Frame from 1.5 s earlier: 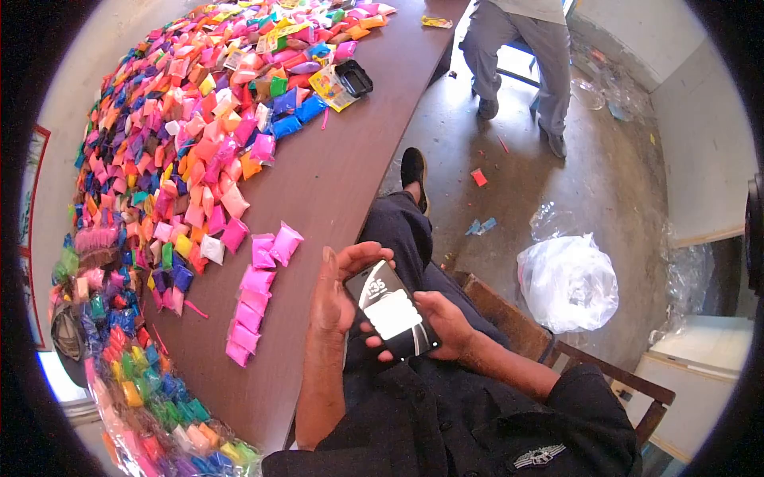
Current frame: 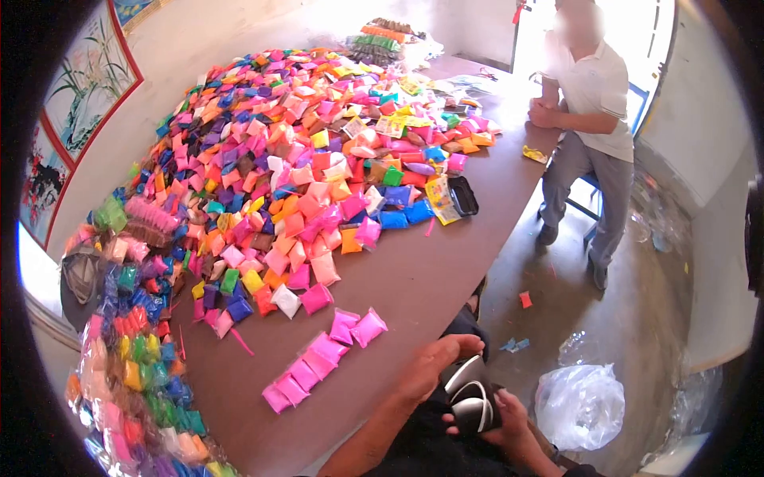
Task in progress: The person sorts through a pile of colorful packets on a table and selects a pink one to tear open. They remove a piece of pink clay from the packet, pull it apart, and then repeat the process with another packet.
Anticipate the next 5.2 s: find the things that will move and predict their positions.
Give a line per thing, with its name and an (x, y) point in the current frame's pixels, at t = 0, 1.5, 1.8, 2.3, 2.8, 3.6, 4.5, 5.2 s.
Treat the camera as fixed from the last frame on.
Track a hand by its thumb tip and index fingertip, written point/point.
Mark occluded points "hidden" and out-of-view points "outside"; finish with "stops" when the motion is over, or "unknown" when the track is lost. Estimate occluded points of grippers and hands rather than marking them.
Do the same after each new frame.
black smartphone: (470, 395) (505, 212) stops
left hand: (453, 342)/(473, 341) (437, 359)/(436, 351) (436, 357)/(437, 349) (442, 361)/(438, 348) (396, 324)/(391, 312) (334, 171)/(308, 166) (269, 181)/(263, 174) (304, 160)/(287, 137)
right hand: (499, 386)/(461, 389) (544, 197)/(533, 204) (514, 268)/(511, 267) (432, 277)/(427, 269) stops

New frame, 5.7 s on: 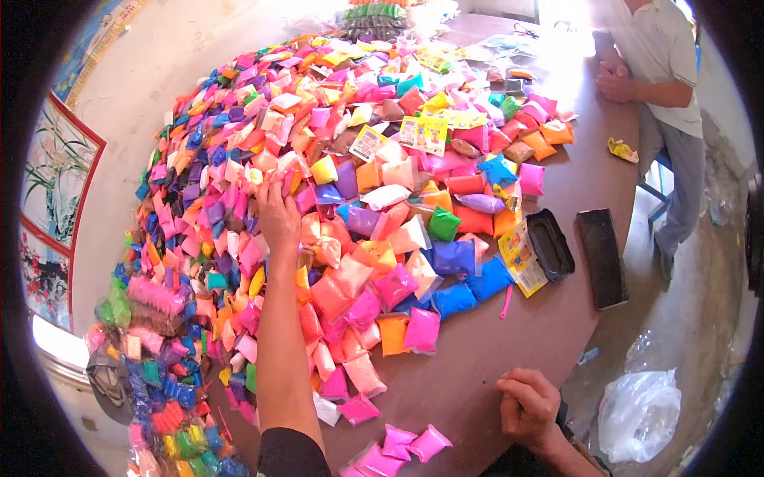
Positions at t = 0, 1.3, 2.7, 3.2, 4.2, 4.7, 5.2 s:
pink clay packet: hidden (325, 217) (308, 244) hidden hidden hidden hidden
pink clay packet: hidden hidden hidden hidden (417, 145) (340, 187) (394, 431)
left hand: (288, 194)/(280, 185) (334, 229)/(321, 216) (311, 220)/(306, 198) (437, 185)/(436, 174) (425, 149)/(410, 145) (362, 174)/(361, 179) (403, 446)/(392, 431)

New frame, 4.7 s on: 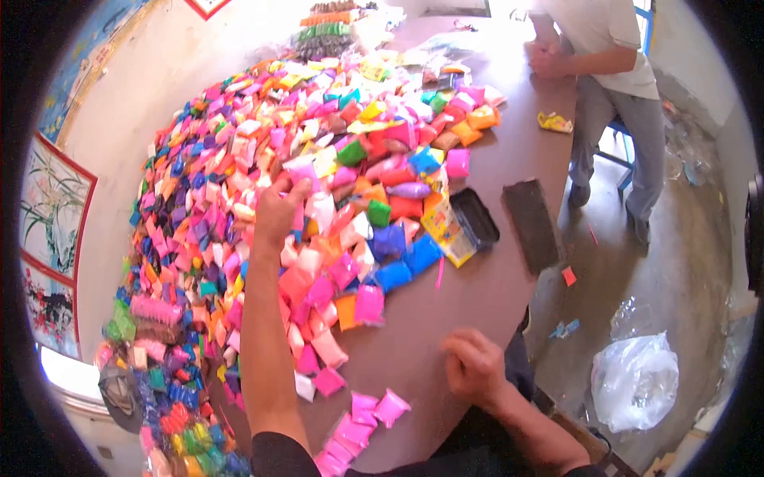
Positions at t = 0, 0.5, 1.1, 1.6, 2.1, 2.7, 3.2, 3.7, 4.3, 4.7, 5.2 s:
pink clay packet: hidden hidden hidden hidden hidden hidden (383, 162) (383, 163) (372, 155) (393, 290) (434, 422)
pink clay packet: (290, 193) (347, 389) (354, 417) stops
yellow printed card: (309, 157) (309, 157) (309, 157) (309, 157) (309, 157) (309, 157) (303, 170) (290, 167) stops
left hand: (305, 181)/(308, 185) (355, 401)/(347, 390) (354, 439)/(323, 410) (346, 444)/(324, 418) (360, 390)/(345, 367) (364, 175)/(350, 158) (363, 174)/(355, 167) (381, 170)/(367, 161) (375, 154)/(365, 143) (372, 294)/(372, 274) (419, 431)/(412, 423)
right hand: (456, 352)/(448, 346) (454, 351)/(445, 348) (454, 352)/(444, 350) (455, 350)/(446, 346) (451, 353)/(445, 350) (453, 353)/(445, 348) (452, 354)/(445, 345) (452, 355)/(443, 346) (454, 358)/(447, 347) (455, 351)/(450, 342) (443, 431)/(441, 410)

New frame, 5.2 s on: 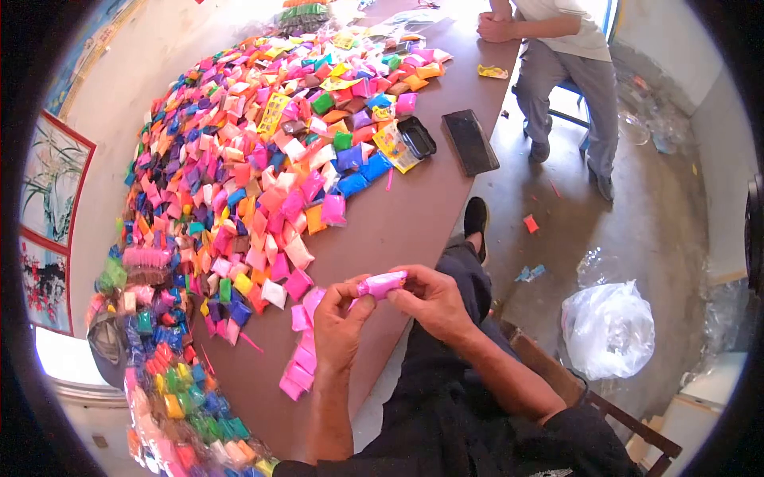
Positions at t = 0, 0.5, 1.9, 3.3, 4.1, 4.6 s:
pink clay packet: (381, 284) (395, 324) (533, 276) (532, 297) (540, 305) (534, 336)
left hand: (368, 296)/(362, 289) (379, 332)/(368, 335) (512, 319)/(510, 293) (516, 314)/(517, 312) (526, 329)/(531, 326) (523, 330)/(520, 328)
right hand: (390, 293)/(387, 275) (403, 332)/(396, 313) (550, 272)/(537, 262) (549, 281)/(552, 277) (544, 325)/(552, 323) (540, 324)/(543, 320)

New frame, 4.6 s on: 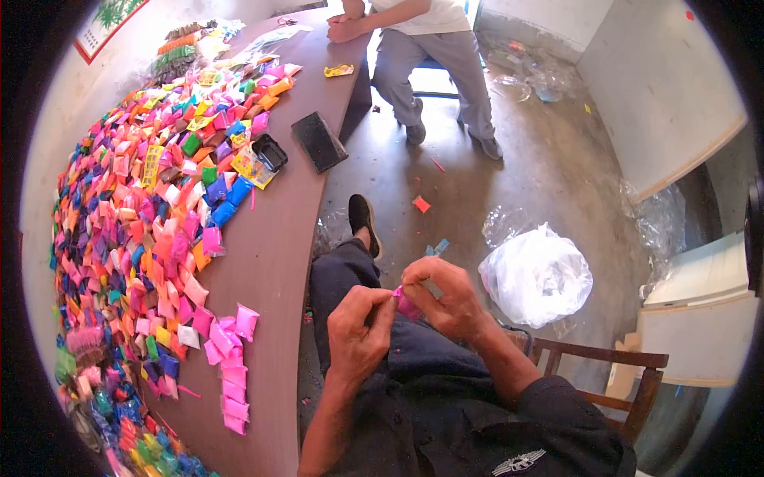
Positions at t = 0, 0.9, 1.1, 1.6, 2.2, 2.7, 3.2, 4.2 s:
pink clay packet: (407, 302) (434, 278) (459, 268) (443, 270) (413, 259) (400, 272) (401, 273) (426, 257)
left hand: (393, 299)/(389, 298) (392, 279)/(393, 263) (414, 292)/(411, 269) (427, 288)/(423, 280) (416, 277)/(409, 266) (383, 284)/(379, 272) (373, 280)/(377, 278) (381, 266)/(384, 268)
right hand: (409, 288)/(410, 283) (443, 251)/(437, 246) (469, 242)/(457, 237) (446, 241)/(434, 241) (430, 240)/(424, 232) (416, 252)/(405, 253) (420, 247)/(413, 248) (449, 237)/(440, 235)

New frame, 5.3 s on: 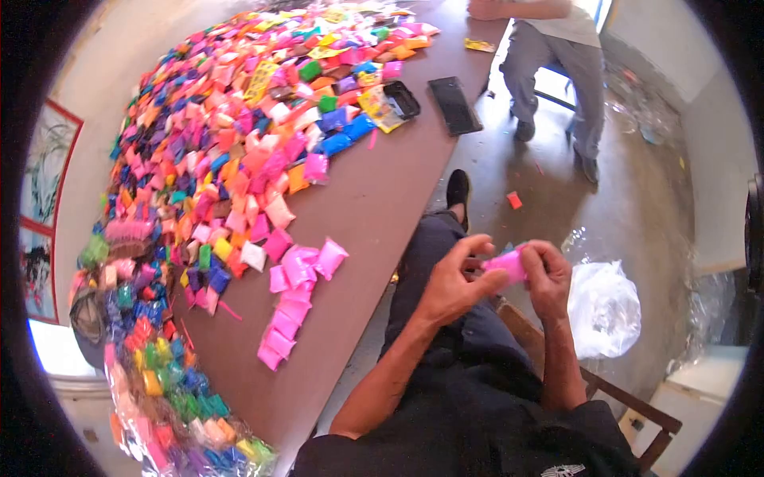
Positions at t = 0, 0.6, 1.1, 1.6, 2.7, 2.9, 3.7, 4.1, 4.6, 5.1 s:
pink clay packet: (506, 266) (469, 260) (498, 259) (501, 262) (519, 251) (523, 247) (513, 246) (512, 250) stops
left hand: (497, 266)/(493, 248) (481, 263)/(465, 241) (495, 282)/(480, 256) (483, 267)/(489, 270) (492, 250)/(496, 261) (490, 256)/(489, 271) (502, 261)/(497, 261) (498, 264)/(495, 257) (502, 266)/(499, 259) (488, 262)/(486, 258)
right hand: (525, 252)/(520, 251) (508, 260)/(502, 248) (515, 249)/(500, 229) (515, 247)/(492, 238) (536, 238)/(512, 226) (542, 234)/(519, 222) (522, 237)/(506, 224) (518, 241)/(503, 230) (517, 240)/(505, 228) (526, 239)/(510, 228)

